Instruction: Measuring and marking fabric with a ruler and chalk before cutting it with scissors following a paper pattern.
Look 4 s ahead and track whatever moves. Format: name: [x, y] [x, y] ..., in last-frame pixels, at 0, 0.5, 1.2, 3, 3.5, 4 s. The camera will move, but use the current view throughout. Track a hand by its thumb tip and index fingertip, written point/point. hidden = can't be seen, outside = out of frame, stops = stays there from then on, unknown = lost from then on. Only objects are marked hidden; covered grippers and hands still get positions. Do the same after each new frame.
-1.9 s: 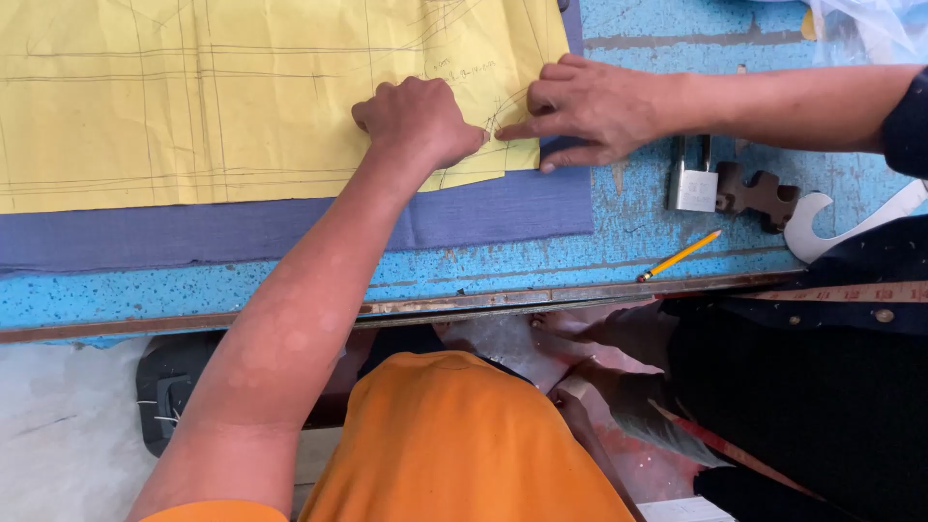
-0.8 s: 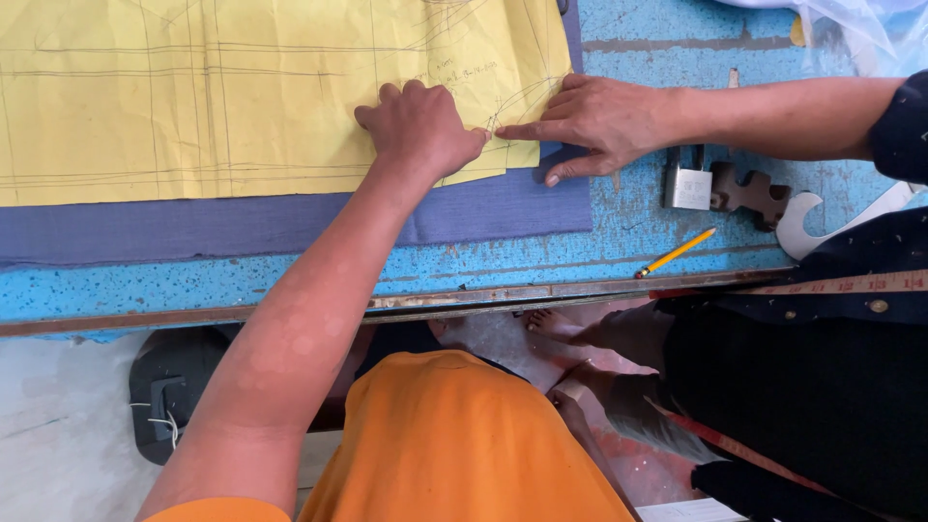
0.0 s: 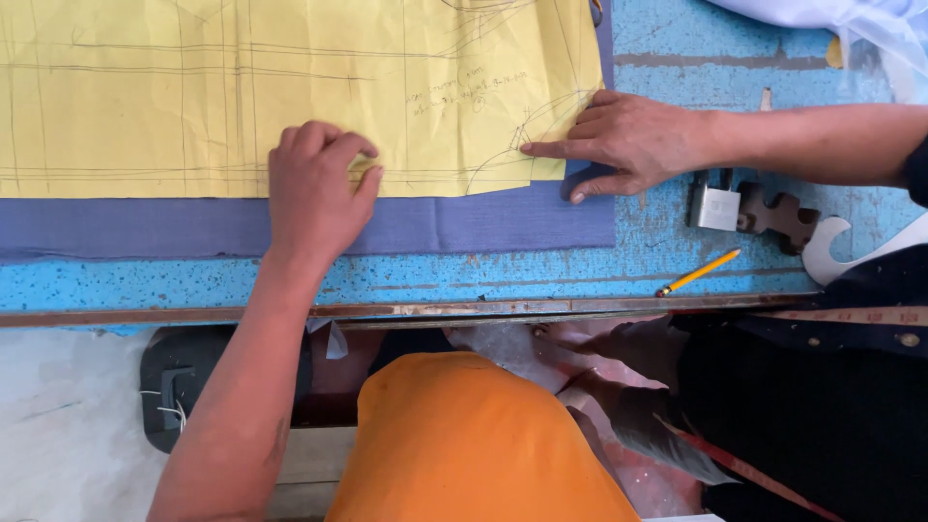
cigarette with orange filter: hidden hidden hidden [471, 421] [418, 414] [377, 449]
left hand: [376, 170]/[370, 155] [369, 181]/[363, 177] [473, 192]/[432, 162] [191, 164]/[191, 135] [182, 160]/[171, 97] [184, 157]/[176, 93]
right hand: [577, 202]/[525, 151] [572, 204]/[525, 154] [565, 138]/[553, 119] [485, 412]/[498, 412] [415, 418]/[422, 409] [363, 465]/[382, 440]

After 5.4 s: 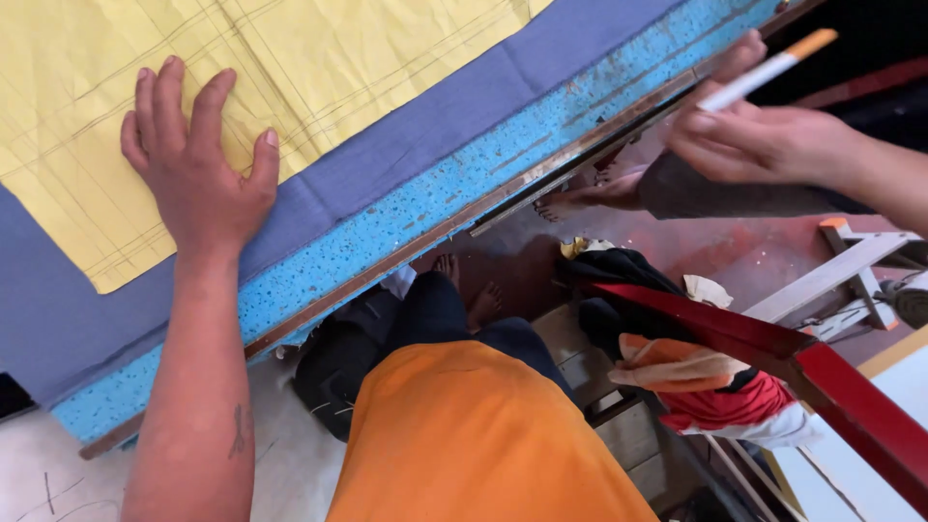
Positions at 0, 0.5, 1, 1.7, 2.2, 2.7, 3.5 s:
cigarette with orange filter: hidden hidden outside [558, 346] [548, 338] [549, 336] [593, 322]
left hand: [267, 131]/[231, 80] [266, 125]/[231, 69] [269, 126]/[229, 73] [257, 125]/[217, 70] [258, 123]/[220, 69] [259, 122]/[221, 68] [303, 79]/[259, 38]
right hand: [718, 90]/[730, 79] [635, 147]/[622, 168] [610, 483]/[652, 500] [557, 355]/[561, 340] [549, 344]/[552, 331] [550, 340]/[554, 327] [595, 324]/[599, 312]

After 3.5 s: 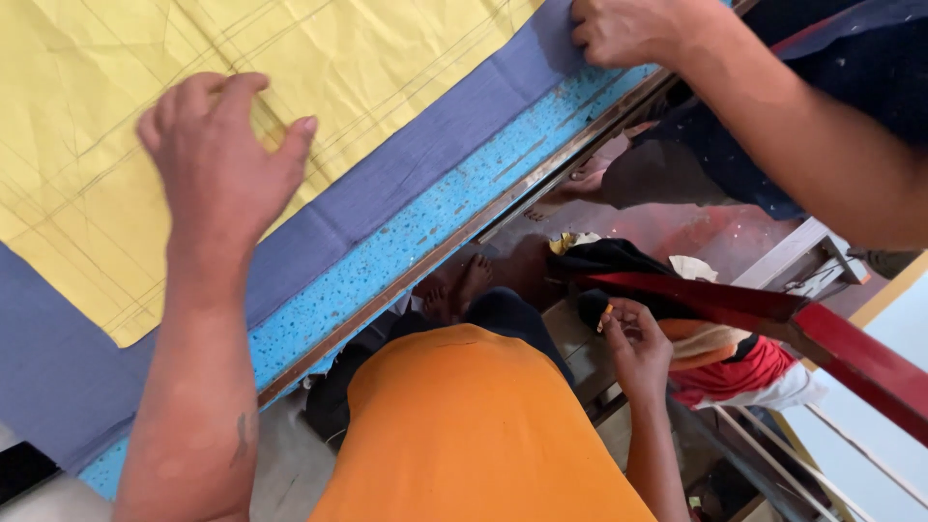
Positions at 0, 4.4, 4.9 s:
cigarette with orange filter: [606, 315] [626, 257] [620, 258]
right hand: [609, 317]/[610, 305] [625, 262]/[628, 247] [617, 262]/[620, 246]

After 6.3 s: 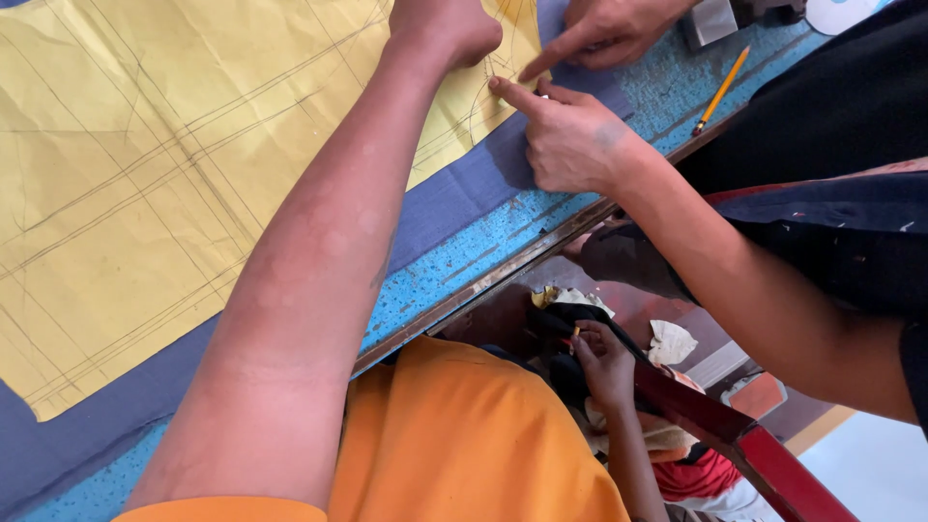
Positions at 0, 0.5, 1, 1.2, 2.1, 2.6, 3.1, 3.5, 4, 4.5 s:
cigarette with orange filter: [576, 334] [573, 333] [573, 334] [575, 336] [578, 335] [575, 335] [576, 337] [579, 356] [563, 370] [540, 387]
left hand: [472, 35]/[466, 37] [474, 33]/[467, 35] [491, 19]/[470, 17] [495, 17]/[473, 15] [498, 18]/[474, 14] [472, 34]/[464, 33] [470, 29]/[458, 44] [460, 42]/[462, 45] [452, 87]/[454, 24] [462, 85]/[469, 8]
right hand: [576, 337]/[576, 326] [573, 337]/[573, 326] [574, 338]/[574, 327] [576, 339]/[576, 329] [577, 339]/[577, 327] [576, 338]/[575, 328] [577, 341]/[578, 330] [580, 358]/[582, 348] [564, 373]/[567, 364] [541, 388]/[545, 377]

